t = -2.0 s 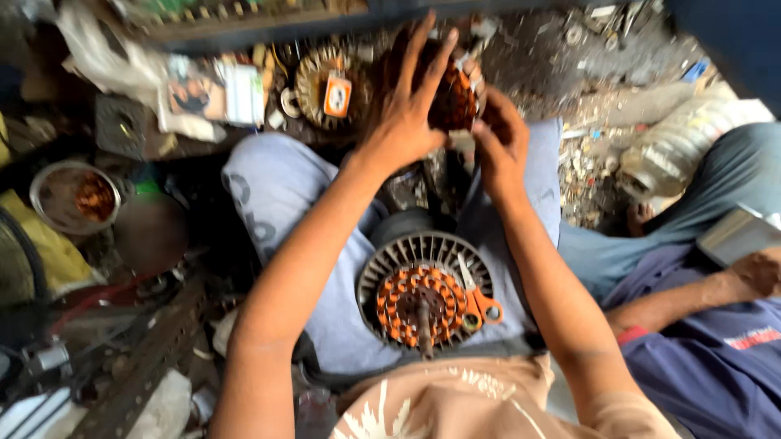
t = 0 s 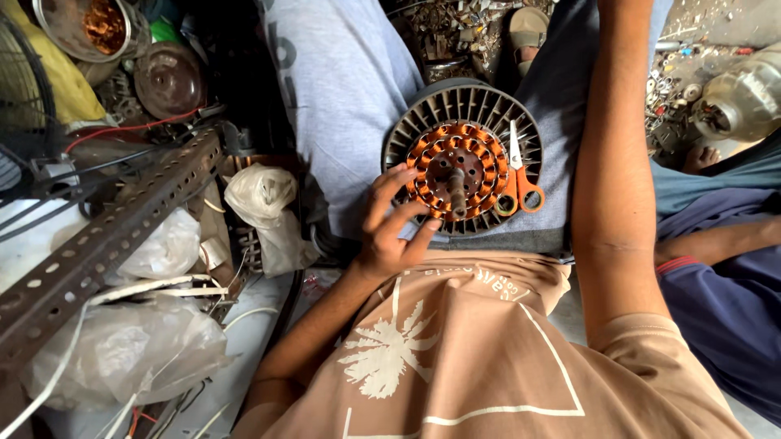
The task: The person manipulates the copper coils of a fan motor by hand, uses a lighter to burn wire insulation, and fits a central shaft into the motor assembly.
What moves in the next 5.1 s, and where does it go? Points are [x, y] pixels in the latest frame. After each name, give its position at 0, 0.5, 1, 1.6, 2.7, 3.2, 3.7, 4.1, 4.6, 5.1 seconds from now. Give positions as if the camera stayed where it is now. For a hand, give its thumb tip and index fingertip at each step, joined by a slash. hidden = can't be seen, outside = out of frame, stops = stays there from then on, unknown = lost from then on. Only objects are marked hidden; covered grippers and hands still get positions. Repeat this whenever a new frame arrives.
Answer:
left hand: [438, 219]/[424, 208] [438, 223]/[429, 203] [410, 210]/[396, 192] outside outside outside/[392, 13] outside outside outside [450, 94]/[452, 69]

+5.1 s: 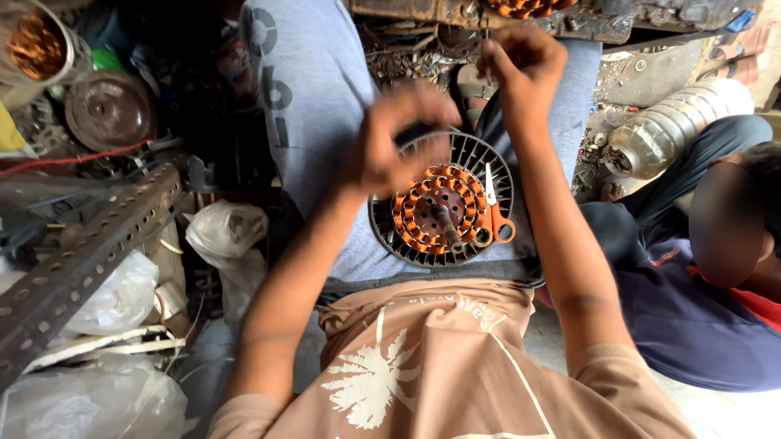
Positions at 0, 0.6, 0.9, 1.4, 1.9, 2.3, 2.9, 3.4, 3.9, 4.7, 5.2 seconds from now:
copper-wound fan stator with shaft: [439, 210] [433, 226] [437, 225] [442, 219] [444, 222] [445, 216] [436, 210] stops
left hand: [448, 144]/[449, 123] [452, 274]/[449, 249] [447, 281]/[440, 261] [442, 276]/[441, 272] [443, 276]/[441, 274] [444, 276]/[446, 268] [443, 275]/[443, 261] [437, 262]/[447, 254] [436, 261]/[442, 257] stops
right hand: [489, 46]/[495, 41] [511, 285]/[519, 283] [486, 283]/[488, 276] [467, 275]/[470, 270] [462, 278]/[466, 272] [474, 272]/[476, 269] [489, 263]/[490, 263] [477, 263]/[480, 261] [463, 245]/[463, 245] [463, 256]/[470, 251] [452, 260]/[459, 246]

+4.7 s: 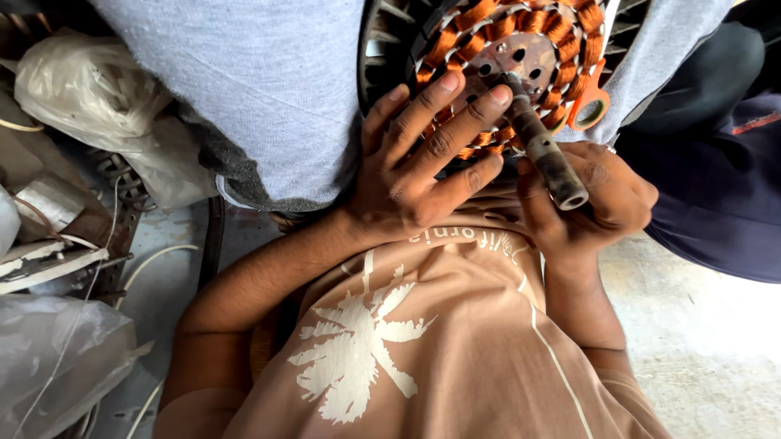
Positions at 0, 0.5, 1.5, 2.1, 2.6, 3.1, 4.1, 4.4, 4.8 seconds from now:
copper-wound fan stator with shaft: [510, 71] [506, 67] [508, 66] [512, 69] [511, 70] [509, 72] [501, 71] [501, 89] [513, 83]
left hand: [486, 161]/[493, 156] [485, 162]/[491, 153] [478, 160]/[480, 157] [479, 163]/[478, 161] [479, 164]/[479, 163] [481, 165]/[483, 160] [495, 160]/[503, 157] [509, 179]/[517, 168] [540, 154]/[550, 104]
right hand: [532, 158]/[547, 152] [514, 165]/[531, 143] [491, 153]/[521, 143] [510, 158]/[529, 151] [515, 154]/[544, 164] [512, 149]/[538, 158] [521, 149]/[549, 166] [527, 157]/[544, 149] [673, 237]/[692, 219]

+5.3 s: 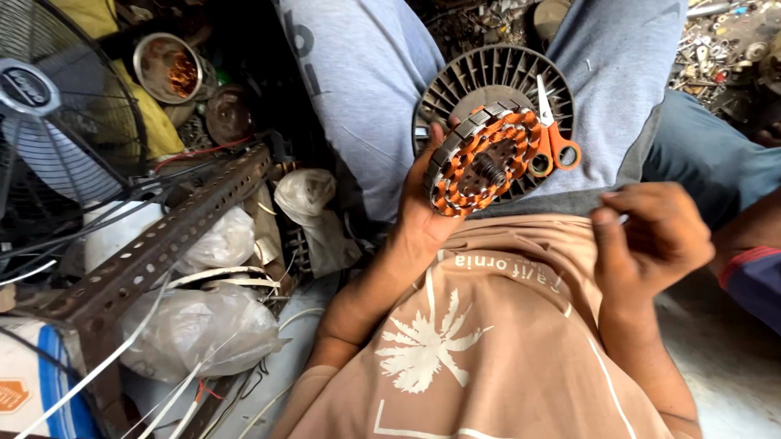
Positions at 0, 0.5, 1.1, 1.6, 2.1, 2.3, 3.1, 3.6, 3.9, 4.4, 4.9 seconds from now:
copper-wound fan stator with shaft: [484, 160] [481, 149] [493, 136] [492, 137] [483, 132] [483, 132] [483, 132] [483, 132] [483, 132] [483, 132] [473, 130]
left hand: [433, 128]/[461, 122] [448, 134]/[461, 127] [463, 154]/[472, 137] [480, 179]/[482, 170] [475, 194]/[473, 188] [436, 171]/[429, 150] [416, 58]/[409, 16] outside outside outside outside
right hand: [596, 202]/[609, 201] [553, 196]/[564, 184] [515, 174]/[513, 155] [517, 189]/[522, 172] [591, 176]/[603, 164] [609, 165]/[660, 135] [632, 21]/outside outside outside outside [484, 144]/[487, 95]

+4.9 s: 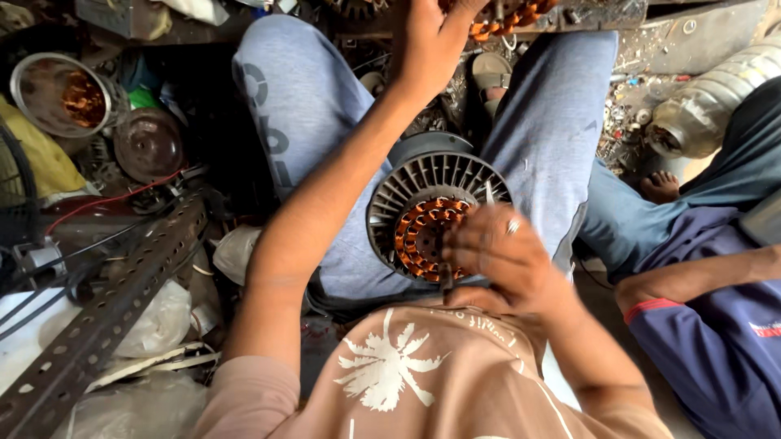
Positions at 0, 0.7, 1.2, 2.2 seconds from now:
copper-wound fan stator with shaft: [439, 240] [580, 35] outside hidden
second copper-wound fan stator with shaft: [506, 12] [404, 234] [447, 221] [440, 242]
left hand: outside [382, 246]/[372, 217] [432, 241]/[423, 219] [422, 279]/[377, 245]
right hand: [460, 297]/[465, 252] outside outside [463, 262]/[482, 252]

